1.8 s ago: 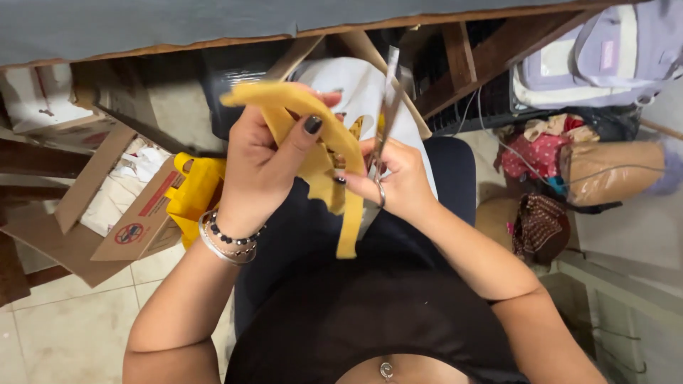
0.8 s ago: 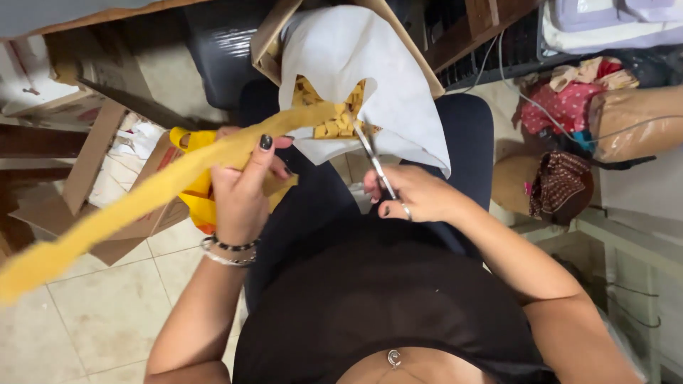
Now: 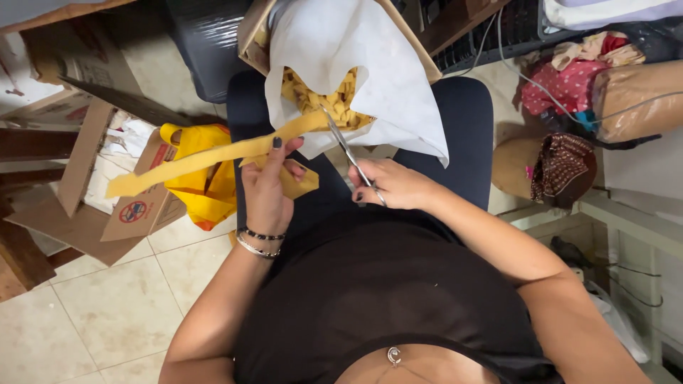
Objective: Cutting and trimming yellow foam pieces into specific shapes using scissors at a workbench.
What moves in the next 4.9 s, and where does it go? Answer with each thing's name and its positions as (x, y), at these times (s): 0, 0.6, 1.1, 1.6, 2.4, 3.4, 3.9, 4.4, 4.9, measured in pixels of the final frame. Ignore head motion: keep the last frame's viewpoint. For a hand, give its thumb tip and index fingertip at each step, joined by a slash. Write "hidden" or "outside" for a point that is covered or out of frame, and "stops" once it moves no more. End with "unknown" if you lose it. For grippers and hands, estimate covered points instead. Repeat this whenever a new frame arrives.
metal scissors: (347, 150) (340, 144) (336, 143) (330, 154) (345, 144) (337, 149) (336, 153) (331, 149) (330, 148)
yellow foam strips: (243, 149) (249, 146) (248, 141) (249, 141) (238, 147) (251, 145) (259, 145) (260, 142) (264, 143)
left hand: (281, 141)/(287, 142) (292, 137)/(295, 141) (296, 131)/(302, 135) (303, 128)/(312, 143) (251, 145)/(244, 140) (273, 137)/(268, 142) (288, 137)/(283, 142) (301, 135)/(295, 142) (311, 135)/(305, 137)

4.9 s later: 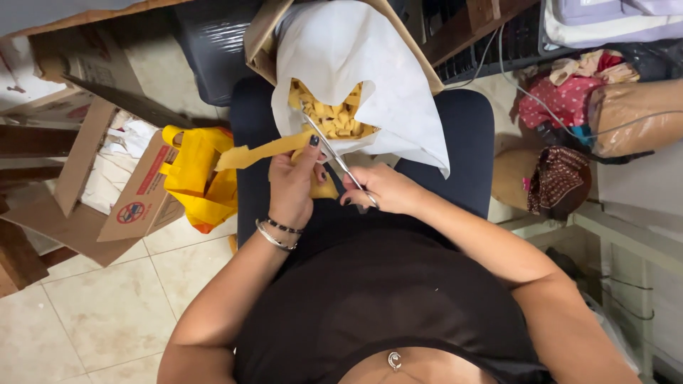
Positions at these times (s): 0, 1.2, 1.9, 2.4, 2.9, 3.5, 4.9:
metal scissors: (334, 156) (342, 154) (340, 156) (338, 150) (338, 149) (345, 147) (379, 142)
yellow foam strips: (269, 149) (277, 146) (288, 143) (301, 138) (306, 137) (313, 153) (285, 97)
left hand: (315, 143)/(309, 144) (269, 150)/(267, 153) (294, 146)/(286, 151) (308, 141)/(301, 145) (315, 139)/(313, 144) (329, 143)/(326, 151) (311, 166)/(305, 128)
right hand: (341, 200)/(348, 194) (350, 196)/(355, 195) (346, 200)/(348, 194) (344, 194)/(350, 192) (345, 192)/(351, 193) (353, 194)/(362, 194) (372, 199)/(354, 164)

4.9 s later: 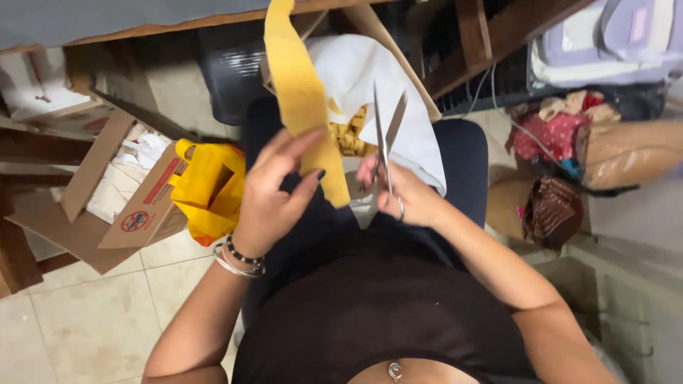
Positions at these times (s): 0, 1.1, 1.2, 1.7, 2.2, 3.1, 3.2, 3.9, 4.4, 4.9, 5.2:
metal scissors: (384, 155) (355, 171) (356, 174) (356, 171) (358, 172) (355, 175) (355, 171) (350, 175) (353, 185) (419, 191) (409, 134)
yellow foam strips: (304, 107) (302, 94) (304, 97) (320, 105) (336, 116) (344, 147) (347, 147) (355, 167) (343, 168) (311, 125) (380, 146)
left hand: (322, 170)/(320, 134) (312, 140)/(298, 95) (308, 139)/(299, 97) (326, 162)/(316, 112) (331, 152)/(325, 117) (322, 137)/(313, 128) (323, 130)/(316, 128) (341, 155)/(318, 114) (323, 129)/(340, 139) (343, 155)/(313, 109) (363, 179)/(372, 112)
right hand: (376, 205)/(359, 175) (354, 230)/(372, 213) (354, 235)/(368, 212) (352, 225)/(371, 210) (355, 234)/(367, 208) (350, 232)/(370, 210) (350, 232)/(370, 209) (351, 230)/(364, 211) (374, 234)/(366, 223) (421, 245)/(418, 220) (361, 197)/(365, 174)

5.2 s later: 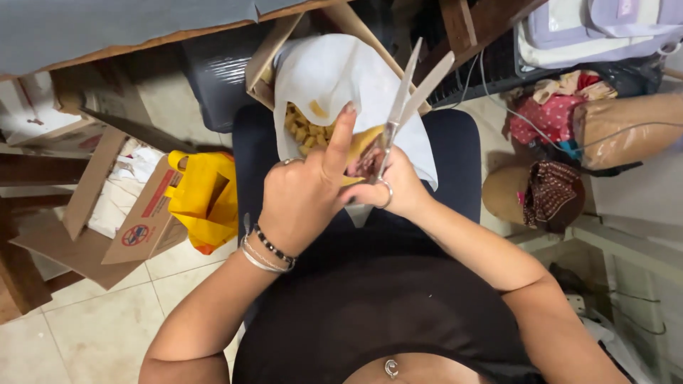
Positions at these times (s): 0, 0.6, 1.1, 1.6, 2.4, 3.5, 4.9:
metal scissors: (390, 133) (378, 153) (348, 170) (351, 175) (340, 173) (340, 172) (339, 166)
yellow foam strips: (361, 147) (294, 181) (305, 165) (305, 148) (306, 158) (298, 148) (296, 141)
left hand: (348, 181)/(348, 115) (284, 199)/(286, 175) (293, 177)/(300, 157) (290, 167)/(292, 150) (307, 163)/(302, 146) (303, 152)/(295, 136) (292, 155)/(289, 140)
right hand: (346, 200)/(349, 177) (360, 204)/(358, 184) (353, 215)/(362, 208) (357, 216)/(367, 208) (343, 212)/(354, 205) (345, 207)/(355, 203) (344, 203)/(356, 200)

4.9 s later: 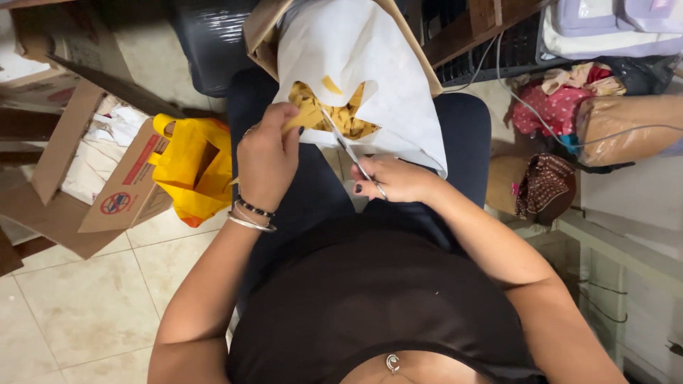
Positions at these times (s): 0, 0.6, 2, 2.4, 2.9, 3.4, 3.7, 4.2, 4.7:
metal scissors: (346, 147) (342, 153) (459, 125) (464, 131) (452, 129) (450, 129) (445, 130) (446, 139) (451, 136)
yellow foam strips: (303, 116) (302, 121) (402, 170) (409, 172) (400, 173) stops
left hand: (298, 132)/(296, 115) (309, 129)/(296, 117) (342, 82)/(356, 80) (328, 98)/(332, 109) (325, 100)/(330, 105) (319, 115)/(318, 124) (313, 128)/(316, 127) (377, 110)/(338, 111) (370, 66)/(371, 39)
right hand: (350, 187)/(361, 184) (349, 193)/(360, 187) (416, 165)/(413, 159) (423, 170)/(419, 163) (413, 172)/(411, 164) (410, 174)/(410, 162) stops

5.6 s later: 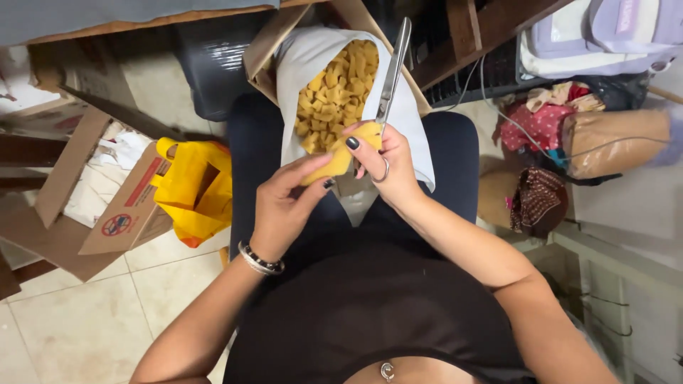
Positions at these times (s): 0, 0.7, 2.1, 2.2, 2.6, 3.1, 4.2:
metal scissors: (385, 105) (356, 168) (349, 159) (351, 165) (346, 154) (344, 155) (347, 168)
yellow foam strips: (341, 156) (316, 155) (303, 140) (304, 138) (293, 140) (298, 139) hidden
left hand: (331, 180)/(326, 153) (291, 162)/(291, 147) (293, 142)/(299, 128) (293, 142)/(298, 126) (302, 138)/(305, 125) (314, 139)/(313, 128) (321, 137)/(316, 134)
right hand: (351, 139)/(348, 131) (350, 218)/(359, 193) (353, 200)/(362, 198) (354, 206)/(359, 199) (351, 198)/(362, 198) (348, 200)/(354, 194) (355, 213)/(351, 204)

